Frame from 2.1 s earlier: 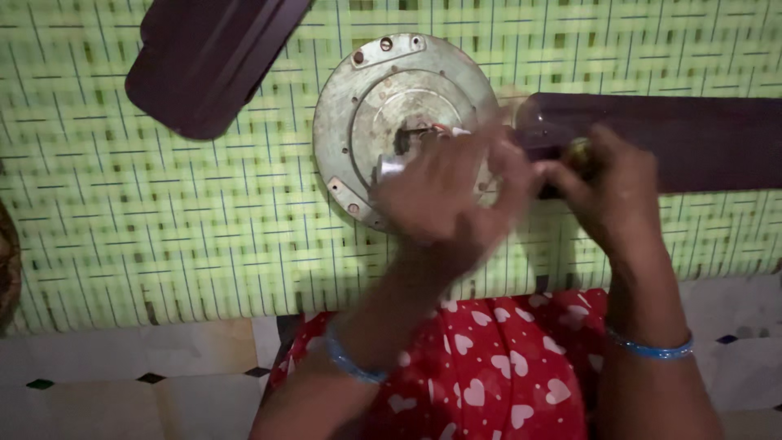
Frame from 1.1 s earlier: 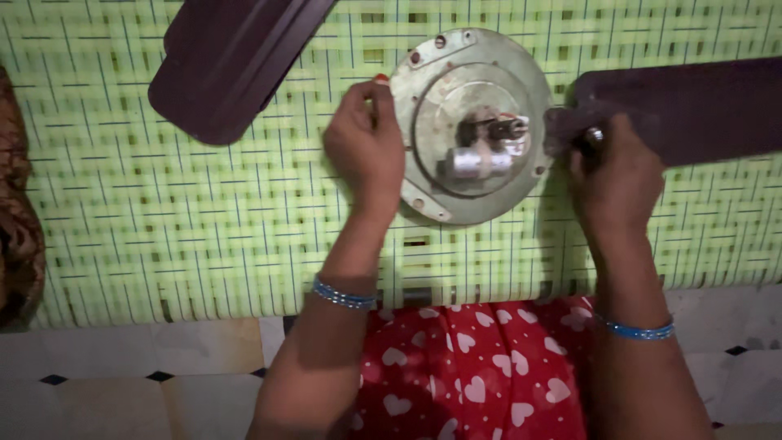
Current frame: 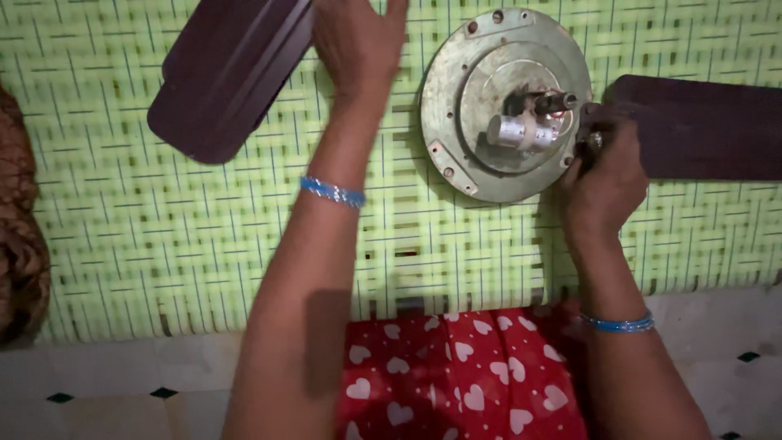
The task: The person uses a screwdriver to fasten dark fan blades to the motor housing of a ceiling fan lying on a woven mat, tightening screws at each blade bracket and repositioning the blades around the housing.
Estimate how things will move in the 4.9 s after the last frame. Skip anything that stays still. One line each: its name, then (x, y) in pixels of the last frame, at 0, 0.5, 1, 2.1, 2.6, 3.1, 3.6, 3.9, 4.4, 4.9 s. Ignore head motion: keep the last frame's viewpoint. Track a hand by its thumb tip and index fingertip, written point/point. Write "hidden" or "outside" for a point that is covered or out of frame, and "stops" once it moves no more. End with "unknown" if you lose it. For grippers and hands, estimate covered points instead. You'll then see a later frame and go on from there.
round metal fan motor housing: (506, 106) (506, 106) (506, 106) (506, 106) (506, 106) (506, 106) (506, 106) (506, 106) (485, 115) (427, 111)
dark maroon fan blade: (703, 128) (707, 128) (712, 128) (714, 125) (722, 122) outside outside outside outside outside
dark maroon fan blade with white streak: (232, 73) (217, 65) (201, 57) (236, 149) (274, 160) (271, 182) (494, 192) (577, 183) (583, 202) (599, 180)
yellow-handled screwdriver: (594, 142) (588, 142) (584, 142) (585, 139) (588, 138) (516, 205) (581, 228) (673, 206) (675, 212) (683, 203)
right hand: (583, 156)/(598, 127) (574, 158)/(593, 124) (572, 155)/(590, 123) (574, 150)/(593, 111) (575, 154)/(593, 112) (494, 203)/(492, 184) (535, 217)/(541, 207) (633, 181)/(634, 171) (642, 186)/(637, 172) (650, 177)/(644, 154)

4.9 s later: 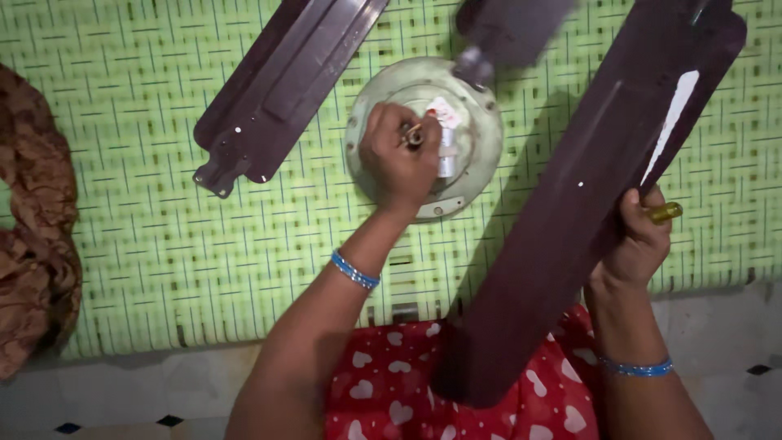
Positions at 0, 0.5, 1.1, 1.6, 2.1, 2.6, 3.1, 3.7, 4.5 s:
round metal fan motor housing: (428, 137) (387, 140) (391, 135) (367, 161) (367, 161) (358, 160) (358, 160) (358, 160) (350, 158)
dark maroon fan blade: (516, 24) (259, 32) (230, 39) (243, 45) (245, 41) (247, 45) (247, 45) (247, 45) (298, 43)
dark maroon fan blade with white streak: (586, 196) (559, 198) (554, 176) (591, 195) (599, 177) (630, 185) (619, 194) (622, 197) (636, 224)
yellow-handled screwdriver: (662, 213) (634, 196) (615, 117) (625, 130) (640, 135) (519, 146) (478, 197) (468, 204) (482, 219)
left hand: (431, 116)/(416, 127) (395, 116)/(377, 111) (399, 118)/(386, 108) (373, 156)/(365, 143) (377, 150)/(367, 141) (362, 137)/(341, 123) (459, 201)/(457, 191) (331, 124)/(301, 110) (373, 133)/(335, 123)
right hand: (630, 191)/(624, 171) (597, 184)/(592, 164) (575, 123)/(570, 92) (586, 154)/(568, 143) (605, 147)/(582, 132) (520, 156)/(495, 121) (471, 201)/(456, 145) (461, 214)/(463, 157) (481, 232)/(467, 172)

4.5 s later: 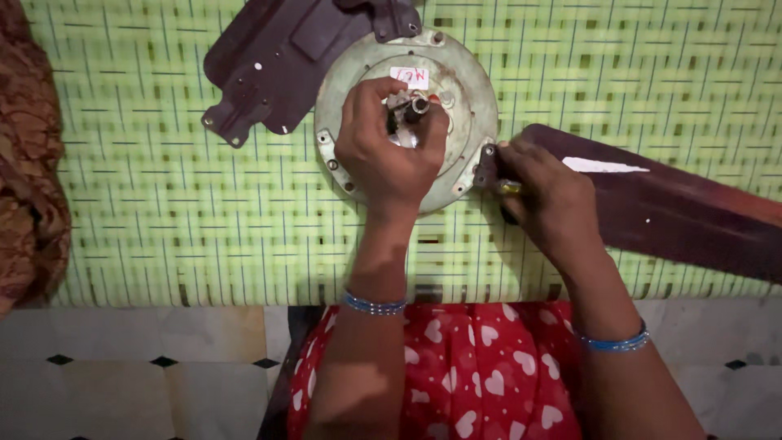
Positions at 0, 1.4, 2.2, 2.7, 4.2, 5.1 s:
round metal fan motor housing: (408, 121) (427, 121) (427, 121) (427, 121) (433, 126) (433, 126)
dark maroon fan blade: (384, 10) (364, 0) outside outside outside outside
dark maroon fan blade with white streak: (648, 208) (661, 209) (662, 211) (663, 216) (687, 239) (681, 241)
yellow-handled screwdriver: (510, 188) (529, 167) (540, 167) (536, 162) (599, 146) (614, 133)
left hand: (432, 100)/(400, 87) (459, 110)/(426, 99) (457, 111)/(425, 98) (464, 113)/(430, 97) (492, 144)/(531, 121) (553, 190)/(543, 150)
right hand: (506, 201)/(504, 144) (527, 179)/(527, 128) (520, 172)/(528, 130) (514, 174)/(521, 135) (552, 161)/(556, 150) (574, 143)/(577, 139)

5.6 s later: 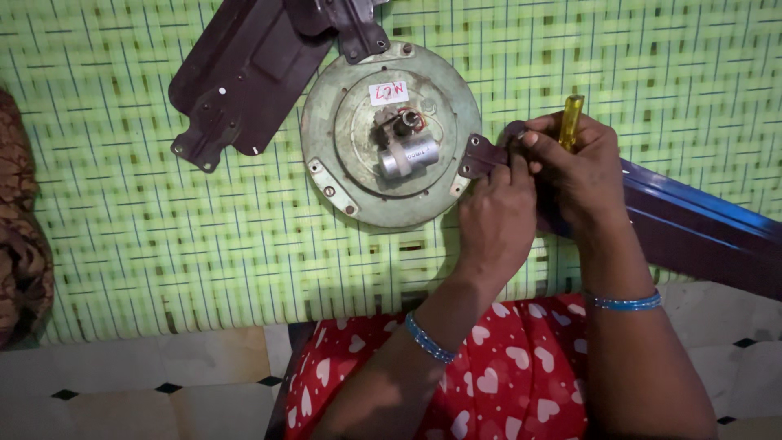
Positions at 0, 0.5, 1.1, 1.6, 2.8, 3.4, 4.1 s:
dark maroon fan blade with white streak: (657, 218) (653, 217) (655, 220) (645, 216) stops
yellow-handled screwdriver: (569, 122) (569, 121) (570, 127) (545, 125) (507, 142) (507, 137) (512, 137)
left hand: (527, 175)/(517, 153) (531, 180)/(516, 146) (533, 184)/(522, 158) (522, 193)/(515, 192) (512, 209)/(514, 218) stops
right hand: (527, 138)/(529, 129) (535, 142)/(536, 132) (538, 146)/(538, 136) (508, 139)/(510, 128) (496, 158)/(486, 140) (482, 158)/(497, 140) (496, 153)/(492, 135)

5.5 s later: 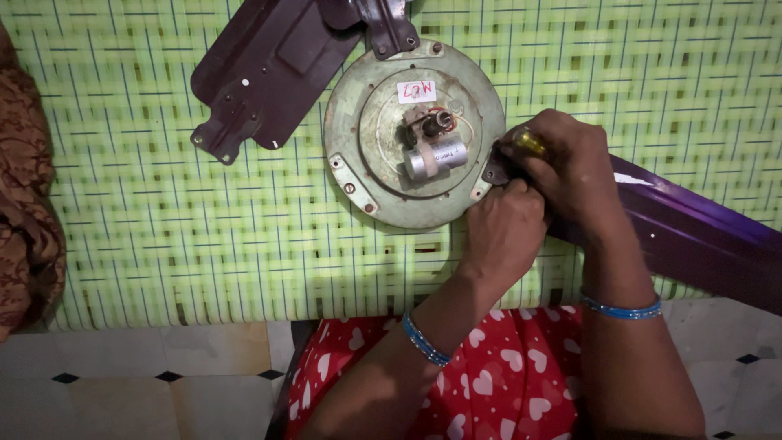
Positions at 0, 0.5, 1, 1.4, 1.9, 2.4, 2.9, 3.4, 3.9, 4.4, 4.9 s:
dark maroon fan blade with white streak: (660, 222) (662, 222) (662, 223) (662, 222) (663, 222) (699, 237) (618, 204) (613, 204) (615, 213) (597, 213) (598, 210)
yellow-handled screwdriver: (529, 142) (528, 139) (526, 141) (523, 145) (524, 140) (636, 107) (603, 115) (592, 118) (584, 134) (569, 149) (576, 146)
left hand: (536, 215)/(532, 215) (534, 214)/(533, 212) (534, 214)/(532, 212) (539, 217)/(534, 210) (544, 215)/(534, 205) (563, 199)/(547, 155) (563, 199)/(548, 154) (563, 198)/(546, 155) (553, 200)/(547, 155) (540, 198)/(547, 156) (531, 199)/(546, 155)
right hand: (517, 158)/(513, 138) (513, 153)/(516, 133) (507, 154)/(521, 139) (509, 157)/(508, 135) (504, 156)/(514, 136) (656, 88)/(629, 105) (626, 99)/(613, 112) (610, 100)/(603, 109) (588, 134)/(613, 119) (581, 155)/(600, 146) (598, 155)/(607, 127)

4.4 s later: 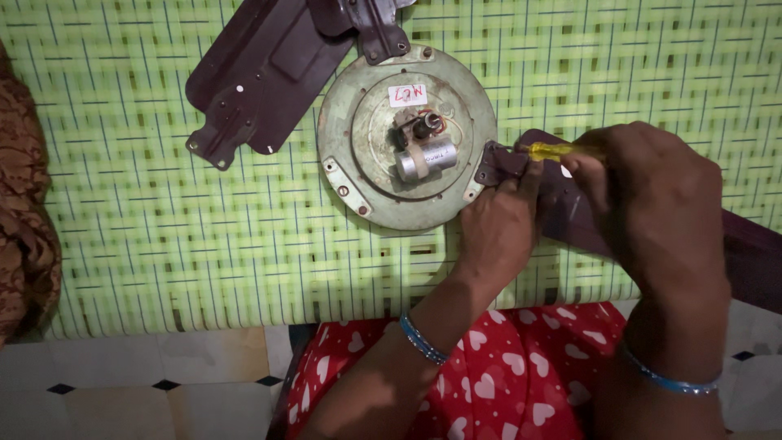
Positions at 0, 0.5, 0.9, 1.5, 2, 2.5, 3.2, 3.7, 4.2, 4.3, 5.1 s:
dark maroon fan blade with white streak: (586, 214) (587, 211) (586, 214) (588, 212) (600, 210) stops
left hand: (530, 200)/(536, 159) (522, 201)/(536, 158) (527, 198)/(535, 160) (524, 201)/(536, 161) (524, 200)/(537, 161) (549, 197)/(536, 159) stops
right hand: (567, 157)/(586, 148) (584, 157)/(592, 129) (571, 147)/(589, 132) (580, 158)/(601, 137) (603, 150)/(614, 130) (593, 153)/(613, 125) (593, 159)/(608, 136) (597, 156)/(598, 133) (593, 138)/(611, 133) stops

